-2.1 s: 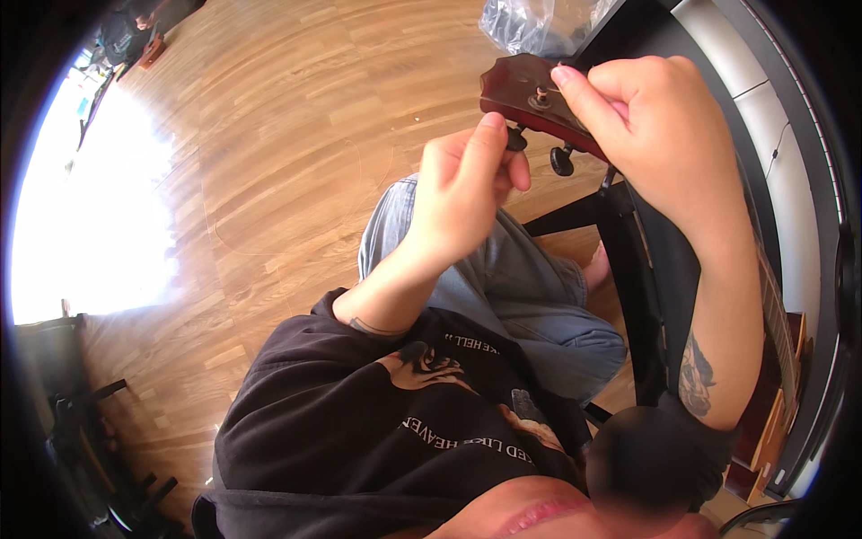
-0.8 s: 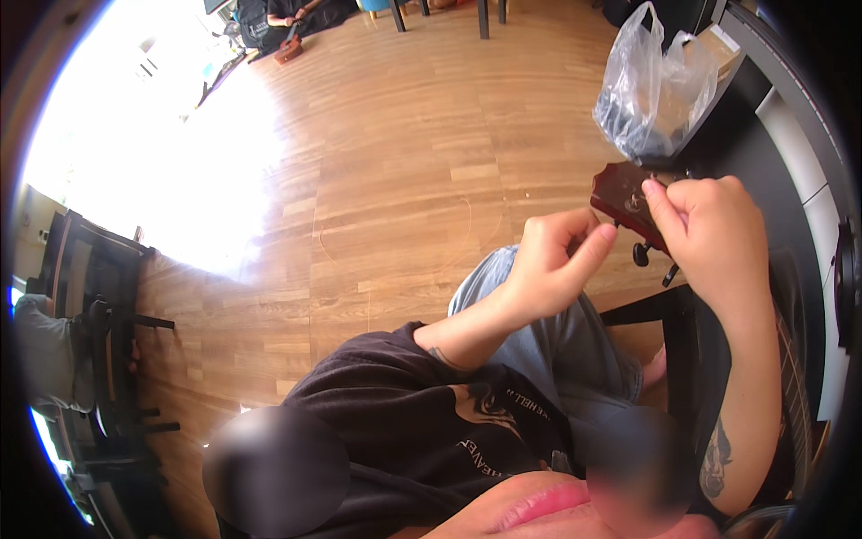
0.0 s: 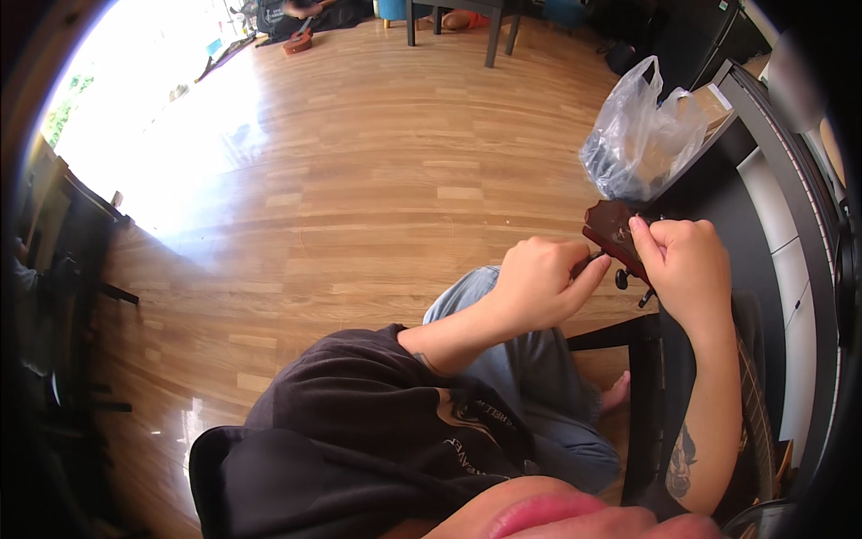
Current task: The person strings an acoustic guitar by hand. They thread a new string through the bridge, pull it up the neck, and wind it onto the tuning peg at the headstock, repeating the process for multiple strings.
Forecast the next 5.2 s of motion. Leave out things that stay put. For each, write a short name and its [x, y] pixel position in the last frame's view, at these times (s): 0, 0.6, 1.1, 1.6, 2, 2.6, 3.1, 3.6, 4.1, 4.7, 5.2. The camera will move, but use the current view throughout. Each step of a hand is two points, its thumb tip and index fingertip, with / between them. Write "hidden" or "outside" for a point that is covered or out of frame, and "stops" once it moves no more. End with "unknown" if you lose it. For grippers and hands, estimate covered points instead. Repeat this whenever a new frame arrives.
left hand: [605, 263]/[576, 281] [599, 251]/[571, 263] [608, 264]/[577, 258] [576, 241]/[586, 277] [594, 266]/[579, 279] [583, 244]/[590, 275] [578, 239]/[589, 273] [596, 257]/[573, 267] [578, 248]/[576, 268] [591, 248]/[581, 265] [592, 252]/[586, 280]
right hand: [639, 222]/[656, 260] [636, 222]/[647, 252] stops

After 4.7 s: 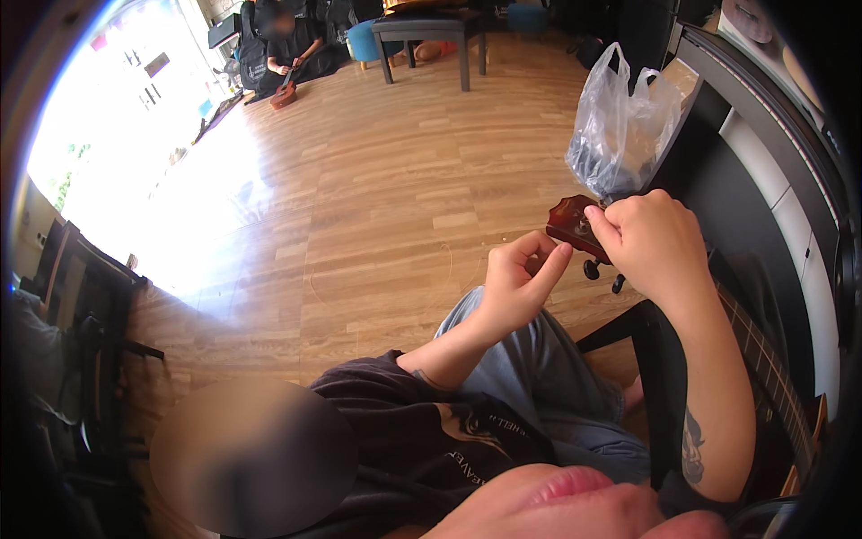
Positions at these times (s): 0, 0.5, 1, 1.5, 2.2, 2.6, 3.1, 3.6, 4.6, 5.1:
acoustic guitar: [770, 375] [767, 375] [766, 377] [758, 363] [765, 373] [765, 378] [767, 381] [772, 386] [777, 396] [784, 394]
bronze guitar string: hidden hidden hidden hidden hidden hidden hidden [599, 223] [676, 273] [682, 273]
left hand: [561, 247]/[556, 266] [561, 250]/[563, 279] [566, 249]/[557, 276] [551, 244]/[562, 269] [553, 238]/[578, 269] [555, 246]/[563, 271] [551, 245]/[550, 278] [556, 238]/[558, 268] [548, 252]/[533, 274] [547, 250]/[534, 275]
right hand: [596, 212]/[616, 235] [592, 209]/[614, 237] [599, 209]/[623, 239] [588, 208]/[614, 237] [593, 211]/[616, 234] [594, 211]/[617, 239] [597, 209]/[629, 232] [623, 214]/[642, 221] [701, 297]/[689, 270] [707, 282]/[711, 287]

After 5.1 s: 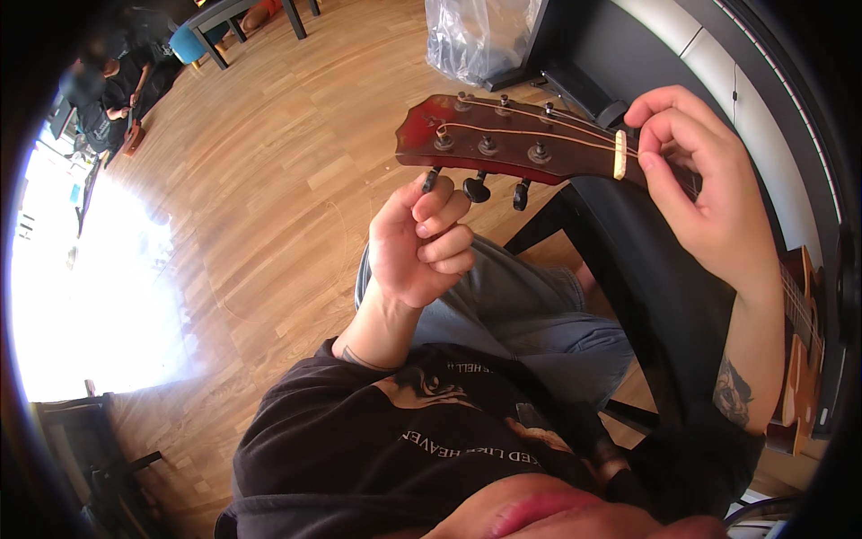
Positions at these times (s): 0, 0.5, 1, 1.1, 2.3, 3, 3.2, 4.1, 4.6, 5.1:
acoustic guitar: [792, 296] [785, 288] [781, 294] [783, 291] [780, 294] [770, 291] [773, 294] [775, 284] [777, 286] [779, 294]
left hand: [417, 175]/[411, 213] [420, 173]/[451, 194] [420, 176]/[457, 199] [420, 175]/[457, 205] [404, 167]/[442, 197] [408, 175]/[431, 193] [429, 171]/[428, 191] [416, 165]/[431, 207] [421, 161]/[439, 211] [430, 166]/[431, 195]
right hand: [652, 154]/[660, 160] [664, 169]/[661, 163] [637, 186]/[660, 163] [637, 186]/[662, 164] [638, 181]/[648, 149] [633, 182]/[625, 143] [630, 186]/[617, 148] [638, 179]/[667, 165] [641, 178]/[673, 168] [637, 178]/[676, 168]

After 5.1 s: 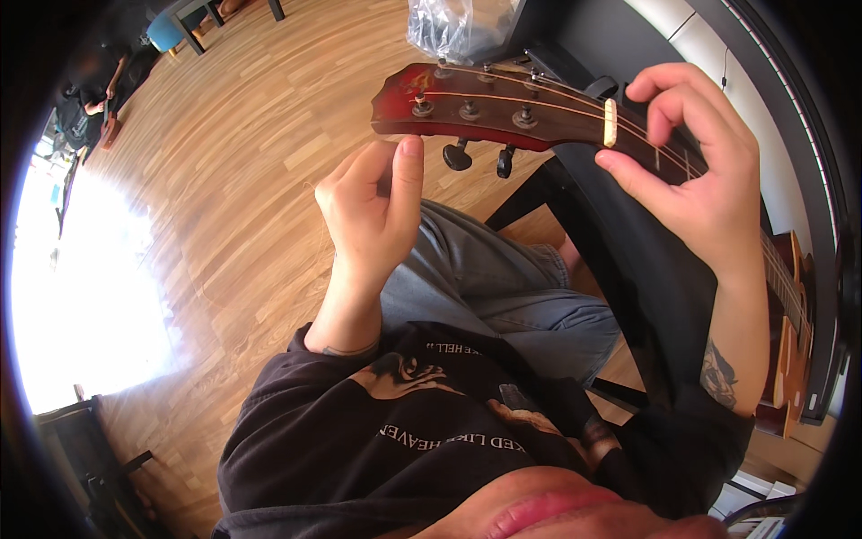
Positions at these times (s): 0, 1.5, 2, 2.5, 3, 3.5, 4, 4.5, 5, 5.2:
acoustic guitar: [778, 276] [772, 254] [776, 265] [765, 258] [753, 280] [714, 298] stops
black tuning peg: hidden [410, 152] [417, 142] [436, 134] stops
bronze guitar string: [606, 119] [601, 117] [602, 116] [588, 117] [622, 124] [599, 109] [569, 91] stops
bronze guitar string with ball end: hidden hidden hidden hidden hidden hidden [323, 178] [329, 169] [307, 224] [294, 231]
left hand: [409, 139]/[410, 170] [382, 139]/[399, 200] [406, 139]/[429, 188] [341, 292]/[448, 297] [592, 458]/[615, 417] [252, 217]/[284, 197] [345, 209]/[341, 201] [355, 186]/[352, 189] [283, 210]/[294, 202] [235, 207]/[249, 191]
right hand: [628, 153]/[670, 144] [627, 151]/[634, 118] [622, 152]/[632, 122] [608, 147]/[618, 115] [647, 152]/[655, 115] [563, 207]/[544, 183] [350, 235]/[343, 207] [387, 262]/[388, 243] [327, 264]/[324, 243] [311, 263]/[305, 239]

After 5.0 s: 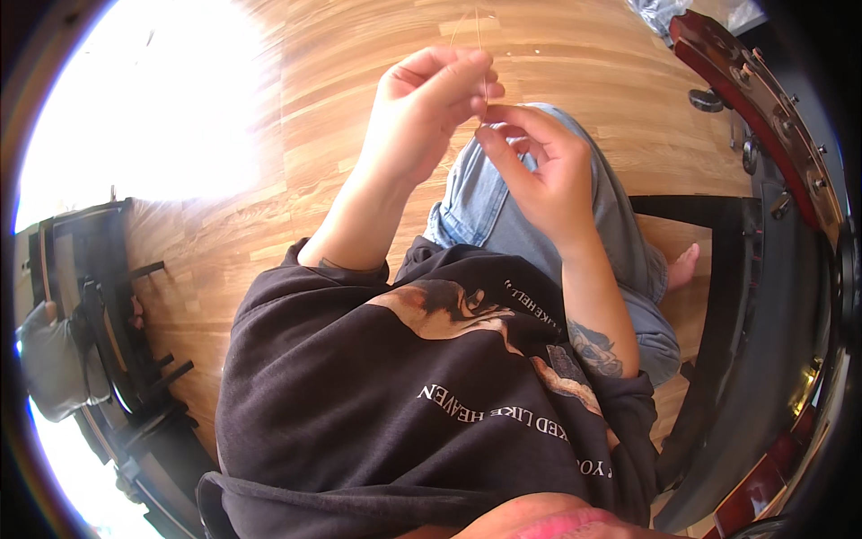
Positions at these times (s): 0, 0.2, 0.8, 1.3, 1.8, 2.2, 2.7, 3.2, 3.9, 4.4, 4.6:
bronze guitar string with ball end: [483, 88] [480, 85] [538, 100] [548, 101] [571, 77] [553, 91] [587, 178] [571, 214] [781, 393] [819, 412] hidden
left hand: [467, 61]/[480, 60] [437, 24]/[456, 20] [513, 70]/[483, 15] [500, 71]/[504, 42] [422, 47]/[410, 17] [511, 114]/[531, 100] [523, 172]/[555, 164] [536, 230]/[557, 196] [778, 383]/[783, 373] [800, 403]/[803, 383] [822, 345]/[830, 337]
right hand: [484, 137]/[489, 115] [481, 125]/[486, 100] [544, 126]/[544, 97] [550, 131]/[549, 98] [549, 112]/[559, 101] [511, 141]/[514, 119] [642, 172]/[606, 162] [682, 261]/[644, 228] [756, 364]/[780, 367] [748, 405]/[772, 404] [782, 441]/[799, 439]

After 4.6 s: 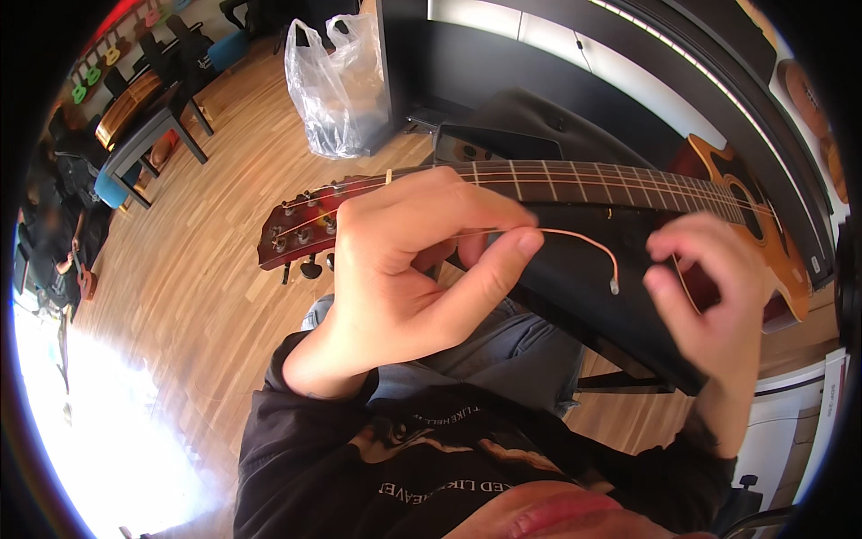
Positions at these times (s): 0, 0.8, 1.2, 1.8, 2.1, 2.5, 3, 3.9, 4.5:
acoustic guitar: [680, 195] [680, 195] [680, 195] [680, 195] [680, 195] [680, 195] [714, 208] [649, 204] [635, 251]
bronze guitar string with ball end: [525, 230] [539, 177] [563, 129] [698, 152] [747, 236] [714, 238] [702, 226] [680, 224] [729, 271]
black bridge pin: hidden [559, 131] [570, 114] [700, 191] [743, 257] [754, 257] [753, 257] [758, 270] [767, 264]
left hand: [520, 242]/[519, 225] [515, 185]/[519, 150] [543, 132]/[547, 122] [680, 152]/[688, 136] [746, 232]/[753, 228] [709, 244]/[733, 200] [661, 222]/[703, 177] [602, 192]/[674, 168] [769, 262]/[761, 241]
right hand: [657, 273]/[665, 246] [567, 127]/[566, 125] [575, 112]/[579, 112] [718, 186]/[706, 170] [753, 255]/[749, 250] [755, 259]/[754, 257] [755, 257]/[756, 257] [763, 267]/[764, 269] [768, 256]/[765, 256]

